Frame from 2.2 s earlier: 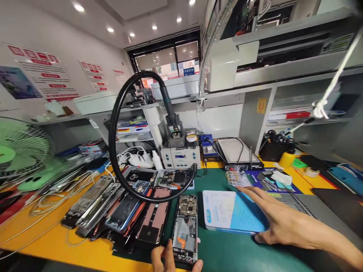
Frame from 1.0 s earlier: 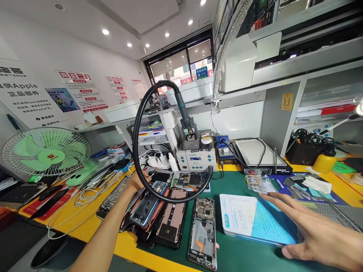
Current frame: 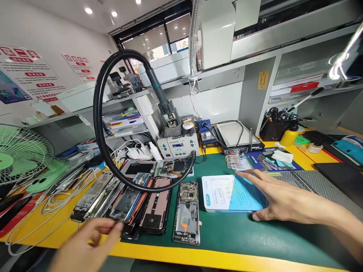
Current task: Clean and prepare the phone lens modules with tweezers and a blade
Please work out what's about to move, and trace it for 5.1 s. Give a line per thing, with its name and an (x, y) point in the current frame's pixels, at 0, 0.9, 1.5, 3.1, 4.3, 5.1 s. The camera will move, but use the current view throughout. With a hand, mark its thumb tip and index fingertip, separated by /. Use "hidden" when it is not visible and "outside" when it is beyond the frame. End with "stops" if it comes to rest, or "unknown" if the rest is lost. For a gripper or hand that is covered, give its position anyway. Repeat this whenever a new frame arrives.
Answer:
teal-ringed camera module with flex cable: hidden hidden hidden hidden (209, 205) (224, 199)
left hand: (132, 222)/(125, 227) (197, 178)/(192, 177) (190, 186)/(190, 191) unknown
right hand: (254, 214)/(240, 172) (257, 218)/(240, 172) (258, 218)/(240, 173) (259, 209)/(244, 172) (235, 204)/(228, 188) (232, 198)/(231, 196)

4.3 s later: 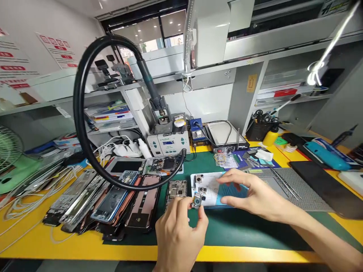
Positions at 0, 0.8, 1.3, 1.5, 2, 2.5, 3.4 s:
opened phone chassis with exposed board: (176, 195) (176, 195) (173, 198) (172, 199) (168, 203) stops
teal-ringed camera module with flex cable: (197, 201) (211, 195) (211, 178) (211, 177) (212, 181) (212, 183) (202, 189)
left hand: (194, 205)/(194, 204) (209, 201)/(205, 196) unknown
right hand: (222, 199)/(216, 184) (219, 193)/(218, 191) (216, 177)/(215, 175) (215, 176)/(215, 174) (218, 178)/(218, 178) (218, 182)/(218, 181) (209, 188)/(208, 188)

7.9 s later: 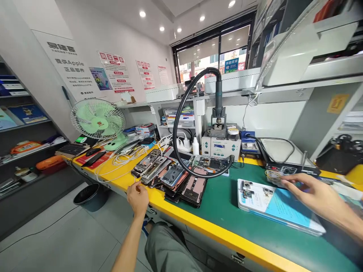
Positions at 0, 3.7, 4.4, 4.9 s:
right hand: (284, 181)/(282, 182) (342, 254)/(332, 262) (341, 258)/(335, 264) (342, 242)/(338, 236)

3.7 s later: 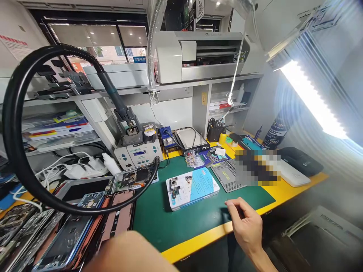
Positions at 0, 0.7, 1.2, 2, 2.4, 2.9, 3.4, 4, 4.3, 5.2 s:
dual-lens camera module: (189, 178) (189, 178) (189, 178) (189, 178) (189, 178) (189, 178) (189, 178) (188, 180) (192, 180) (210, 174)
right hand: (228, 201)/(226, 209) (229, 203)/(227, 209) (226, 191)/(224, 186) (220, 187)/(218, 186) (220, 187)/(218, 187) (219, 188)/(218, 188) (199, 183)/(196, 176) (194, 181)/(187, 175) (199, 179)/(193, 172) (212, 174)/(215, 168)

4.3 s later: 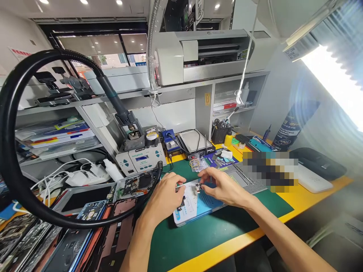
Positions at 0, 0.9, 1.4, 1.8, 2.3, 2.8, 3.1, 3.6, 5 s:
square camera module with round lens: (177, 192) (177, 192) (177, 192) (177, 192) (179, 192) (178, 192) (175, 178) (178, 174) hidden
dual-lens camera module: (198, 187) (217, 180) (217, 181) (219, 182) (219, 182) (218, 182) (218, 182) (219, 183) (215, 184)
teal-ringed camera module with flex cable: (181, 202) (181, 202) (180, 171) (184, 173) stops
left hand: (181, 185)/(187, 184) (176, 209)/(177, 219) (178, 176)/(176, 182) (185, 176)/(180, 171) (177, 196)/(176, 187) (175, 198)/(176, 193) (176, 181)/(173, 177) (178, 178)/(176, 173) (194, 177)/(192, 175)
right hand: (206, 187)/(199, 179) (220, 181)/(222, 173) (220, 181)/(222, 173) (221, 182)/(222, 173) (221, 183)/(222, 174) (220, 183)/(221, 175) (220, 183)/(221, 175) (220, 183)/(221, 174) (217, 185)/(217, 176)

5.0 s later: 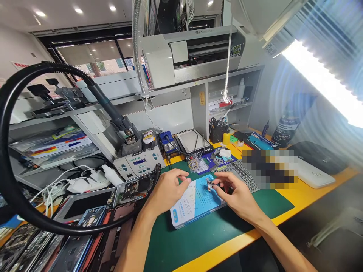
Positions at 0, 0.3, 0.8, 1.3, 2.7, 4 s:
dual-lens camera module: (210, 184) (196, 185) (183, 184) (183, 185) (188, 182) (194, 185)
left hand: (189, 177)/(188, 175) (197, 195)/(193, 180) (185, 188)/(186, 200) (183, 189)/(181, 201) (188, 189)/(187, 188) (193, 196)/(197, 191)
right hand: (214, 185)/(213, 176) (204, 186)/(197, 174) (191, 187)/(183, 176) (184, 191)/(188, 194) (192, 184)/(194, 187) (195, 190)/(194, 191)

